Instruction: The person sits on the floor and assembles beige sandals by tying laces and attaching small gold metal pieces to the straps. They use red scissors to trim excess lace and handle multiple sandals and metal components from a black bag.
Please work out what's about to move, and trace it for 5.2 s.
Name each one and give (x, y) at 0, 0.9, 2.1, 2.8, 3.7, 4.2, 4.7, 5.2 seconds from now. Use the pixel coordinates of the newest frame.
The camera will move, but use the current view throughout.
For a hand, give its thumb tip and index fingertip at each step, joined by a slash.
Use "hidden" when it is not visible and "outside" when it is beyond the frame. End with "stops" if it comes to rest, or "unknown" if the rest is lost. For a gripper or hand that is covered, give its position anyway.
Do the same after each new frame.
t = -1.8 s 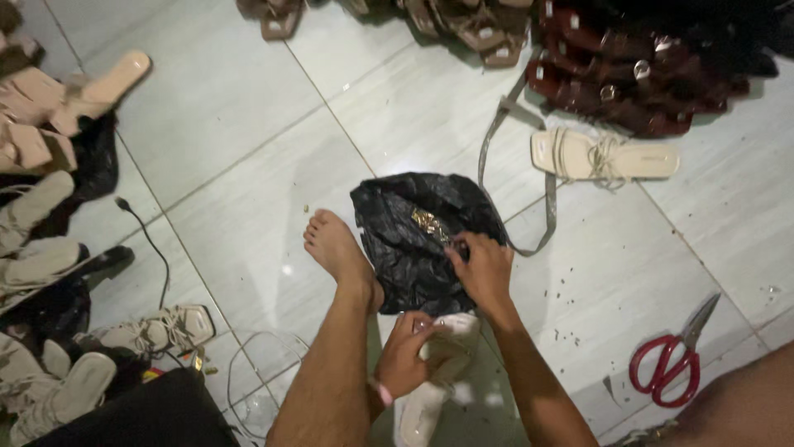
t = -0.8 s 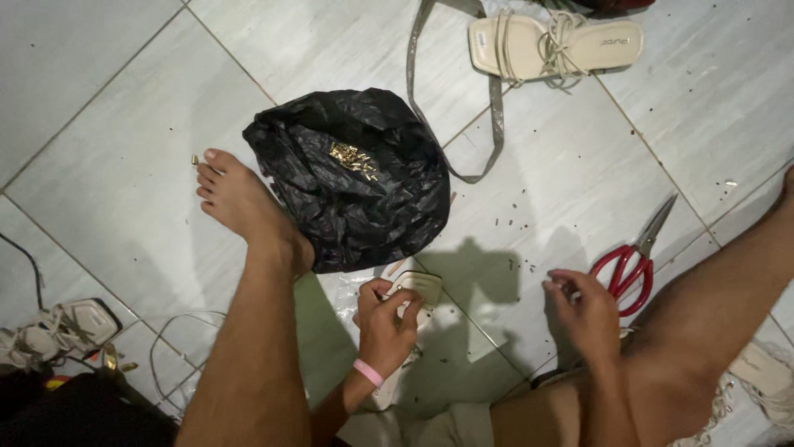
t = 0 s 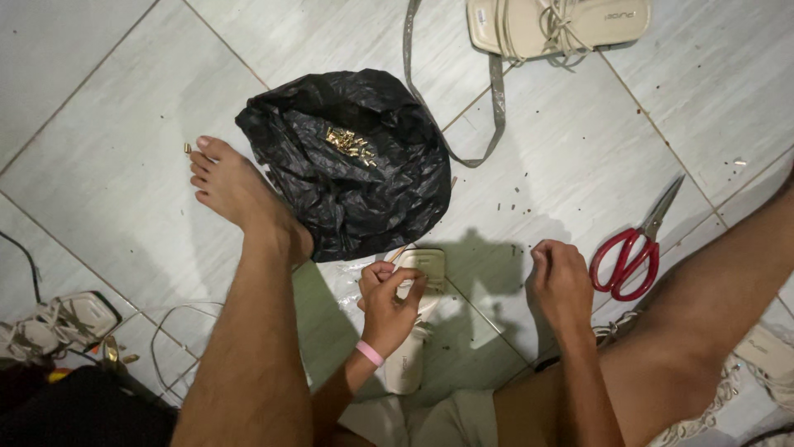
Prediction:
left hand: (424, 288)/(421, 284) (217, 145)/(218, 149) (218, 144)/(214, 149) (335, 205)/(331, 190) (427, 298)/(425, 284) (434, 295)/(431, 286) stops
right hand: (537, 252)/(540, 249) (522, 214)/(518, 205) (450, 280)/(443, 259) (454, 280)/(444, 250) (449, 287)/(434, 274) (459, 279)/(456, 271) (447, 292)/(446, 283) (448, 297)/(445, 286)

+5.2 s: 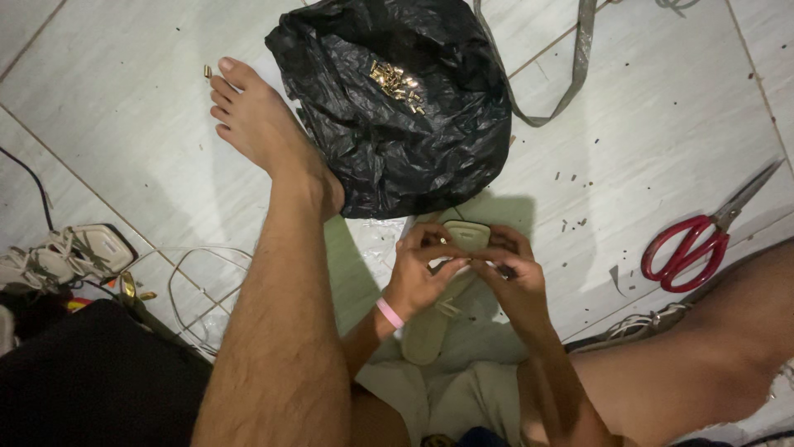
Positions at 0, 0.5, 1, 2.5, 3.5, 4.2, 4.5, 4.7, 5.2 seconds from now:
right hand: (476, 266)/(474, 254) (479, 260)/(477, 253) (480, 262)/(479, 254) (476, 273)/(484, 256) (484, 262)/(478, 251) (491, 270)/(478, 268) (487, 273)/(485, 271) (496, 275)/(498, 270) (486, 271)/(486, 260)

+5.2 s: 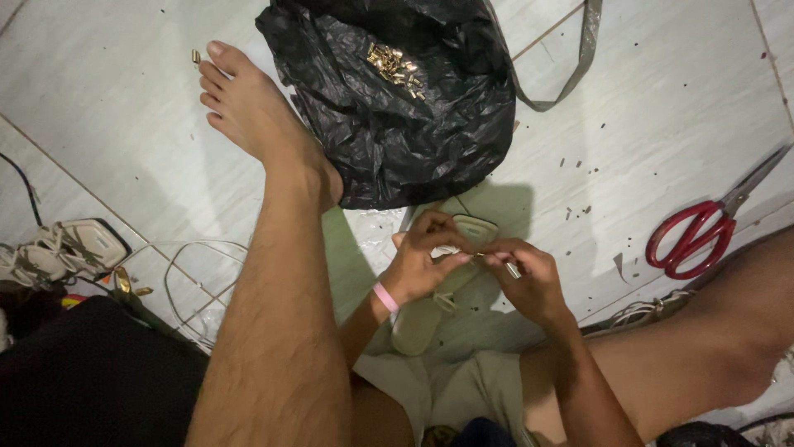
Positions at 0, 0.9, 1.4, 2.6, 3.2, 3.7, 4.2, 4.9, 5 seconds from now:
left hand: (468, 264)/(467, 252) (465, 255)/(461, 244) (463, 255)/(464, 251) (463, 254)/(463, 245) (464, 254)/(461, 245) (464, 251)/(462, 243) (457, 258)/(459, 249) (454, 256)/(455, 242) (448, 259)/(448, 236)
right hand: (488, 260)/(488, 249) (485, 254)/(478, 246) (491, 256)/(483, 246) (487, 254)/(478, 245) (482, 252)/(479, 238) (481, 251)/(479, 239) (476, 257)/(477, 248) (472, 259)/(473, 241) (485, 255)/(484, 232)

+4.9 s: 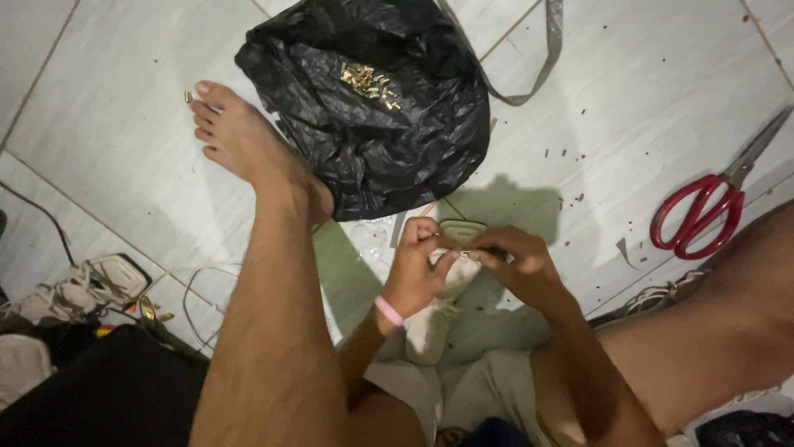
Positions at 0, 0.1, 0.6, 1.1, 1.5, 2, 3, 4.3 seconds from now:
left hand: (457, 256)/(456, 243) (450, 261)/(448, 237) (446, 249)/(447, 229) (451, 248)/(450, 228) (462, 263)/(462, 242) (467, 264)/(465, 251) (466, 262)/(465, 249) (450, 254)/(450, 240)
right hand: (475, 258)/(474, 240) (488, 253)/(485, 230) (663, 253)/(675, 237) (655, 258)/(666, 242) (579, 253)/(581, 236) (497, 258)/(487, 242) (490, 258)/(484, 241) (499, 252)/(498, 231)

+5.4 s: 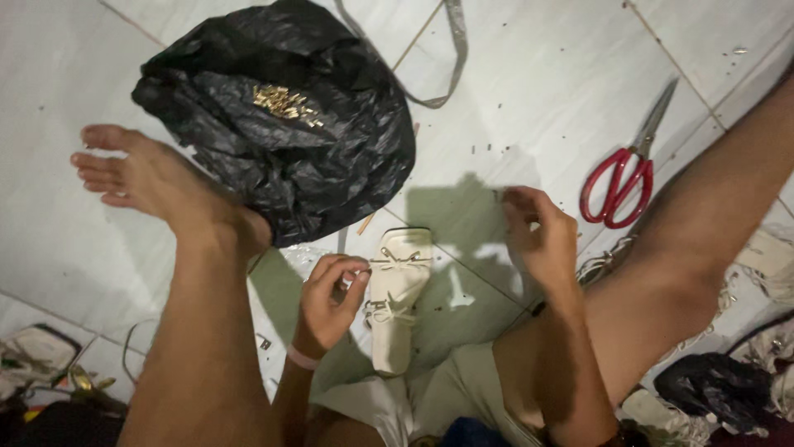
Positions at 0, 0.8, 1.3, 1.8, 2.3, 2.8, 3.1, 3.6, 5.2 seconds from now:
beige sandal with lace bows: (398, 299) (407, 289) (443, 259) (454, 256) (450, 261) (447, 261) (448, 260) (445, 260) (455, 257)
left hand: (361, 278)/(361, 268) (142, 150)/(113, 162) (151, 140)/(147, 140) (448, 260)/(446, 256) (447, 270)/(441, 262) (448, 269)/(445, 263) (446, 271)/(446, 264) (432, 263)/(436, 250) (206, 127)/(191, 129)
right hand: (513, 211)/(515, 193) (590, 228)/(599, 225) (598, 221)/(608, 221) (479, 243)/(481, 199) (456, 259)/(436, 207) (454, 266)/(428, 218) (453, 271)/(437, 229) (455, 285)/(450, 269) (458, 274)/(460, 266)

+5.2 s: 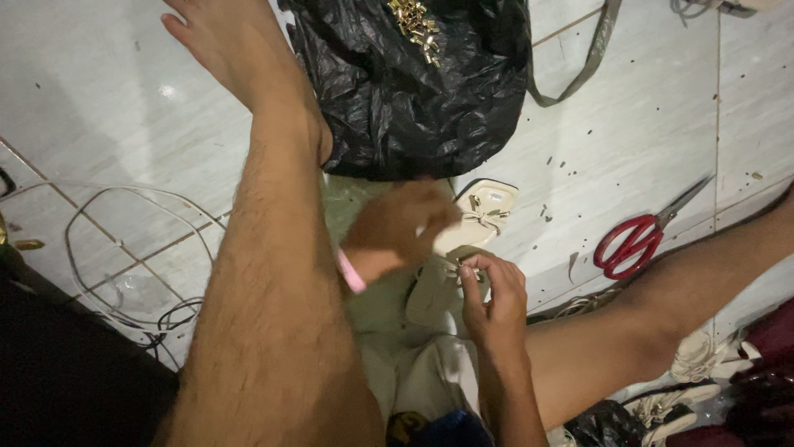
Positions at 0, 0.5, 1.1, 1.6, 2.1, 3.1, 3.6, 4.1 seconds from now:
left hand: (272, 3)/outside outside outside outside outside outside outside outside

